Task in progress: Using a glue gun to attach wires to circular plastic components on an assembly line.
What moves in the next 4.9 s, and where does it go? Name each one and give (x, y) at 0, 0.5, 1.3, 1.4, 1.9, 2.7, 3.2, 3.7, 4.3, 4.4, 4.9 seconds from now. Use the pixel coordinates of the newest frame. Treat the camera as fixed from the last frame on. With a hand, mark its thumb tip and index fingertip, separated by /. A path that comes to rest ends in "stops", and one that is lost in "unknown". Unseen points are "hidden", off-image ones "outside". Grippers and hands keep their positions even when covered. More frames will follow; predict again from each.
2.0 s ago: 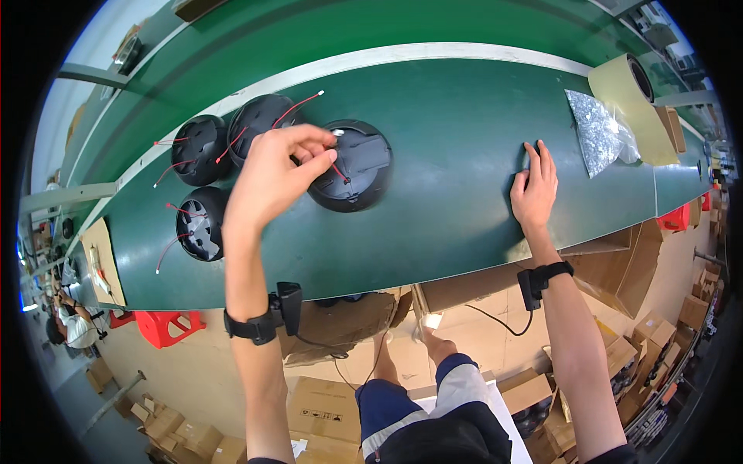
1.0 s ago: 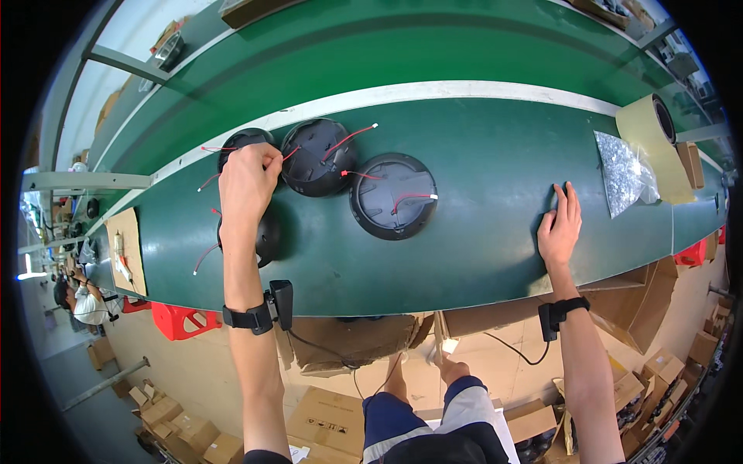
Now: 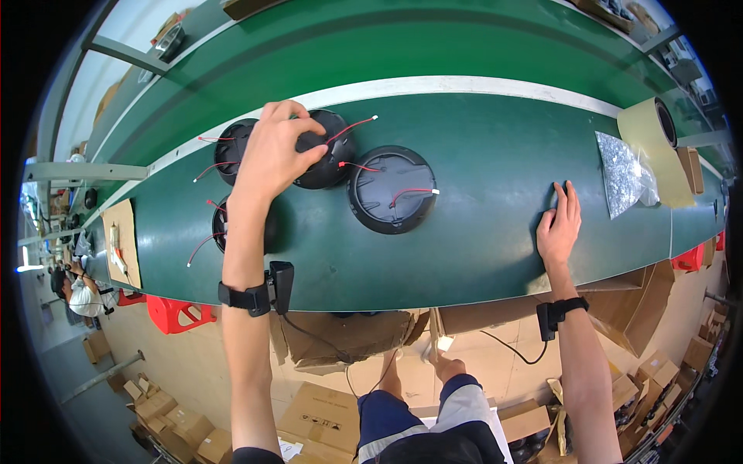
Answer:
round black plastic housing with red wires: (391, 189) (391, 189) (394, 199) (387, 211) (402, 362) (359, 257) hidden hidden hidden hidden hidden
left hand: (316, 145)/(315, 129) (306, 140)/(302, 135) (402, 238)/(442, 184) (392, 244)/(431, 196) (416, 379)/(387, 338) (380, 259)/(376, 245) (349, 386)/(344, 376) (340, 436)/(343, 435) (268, 415)/(270, 410) (262, 413)/(263, 408) (180, 356)/(184, 359)
right hand: (557, 210)/(559, 185) (555, 211)/(557, 185) (560, 205)/(562, 180) (561, 202)/(563, 178) (573, 177)/(574, 155) (625, 159)/(620, 138) (561, 180)/(567, 162) (433, 377)/(429, 372) (215, 357)/(219, 356) (205, 342)/(208, 341) (137, 272)/(138, 263)

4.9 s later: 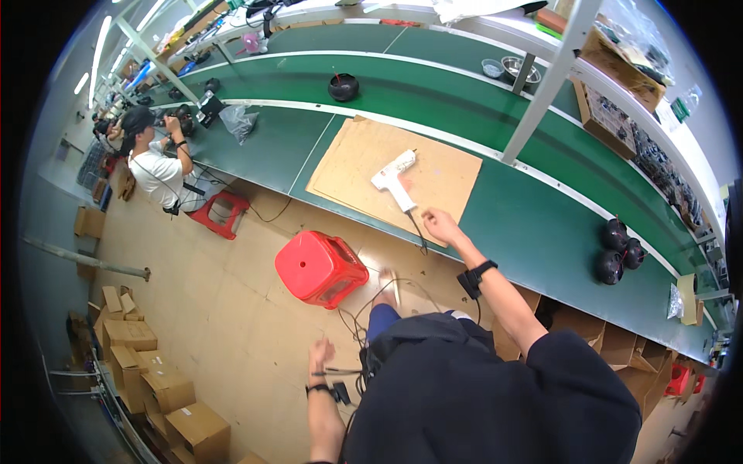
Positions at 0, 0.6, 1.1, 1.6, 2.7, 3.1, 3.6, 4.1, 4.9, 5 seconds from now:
round black plastic housing with red wires: (342, 87) (342, 87) (359, 109) (390, 158) (381, 157) (380, 159) (380, 159) (381, 151) (382, 162) (382, 163)
white hot glue gun: (394, 176) (397, 185) (441, 180) (441, 205) (401, 193) stops
left hand: (326, 334)/(330, 341) (338, 104)/(331, 106) (348, 118)/(348, 115) (372, 189)/(378, 172) (401, 166)/(400, 167) (402, 165)/(401, 166) (401, 163)/(401, 165) (384, 169)/(387, 166) (373, 186)/(379, 177) (373, 187)/(379, 177)
right hand: (423, 223)/(422, 215) (404, 225)/(410, 200) (429, 220)/(434, 211) (436, 242)/(435, 238) (404, 225)/(412, 219) (406, 225)/(414, 218) (406, 225)/(414, 218) (409, 219)/(417, 213) stops

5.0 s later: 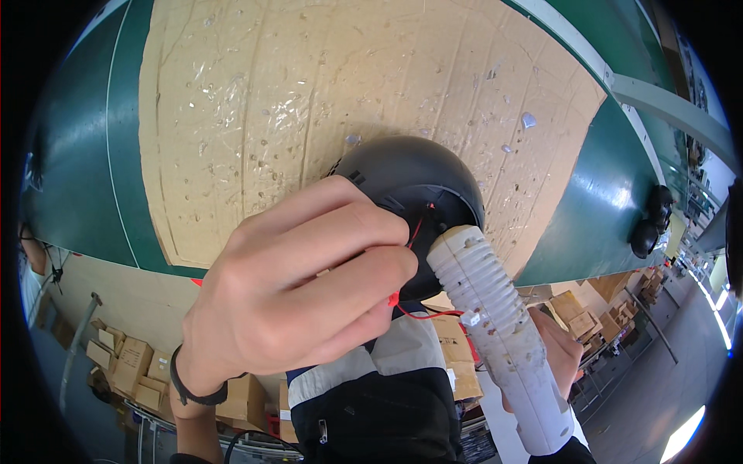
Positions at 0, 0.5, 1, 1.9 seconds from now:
white hot glue gun: (503, 336) (505, 337) (513, 338) (518, 313)
left hand: (364, 283)/(388, 262) (377, 244)/(410, 224) (383, 310)/(392, 282) (386, 307)/(383, 302)
right hand: (493, 360)/(509, 334) (493, 358)/(509, 334) (492, 363)/(505, 337) (493, 340)/(503, 310)

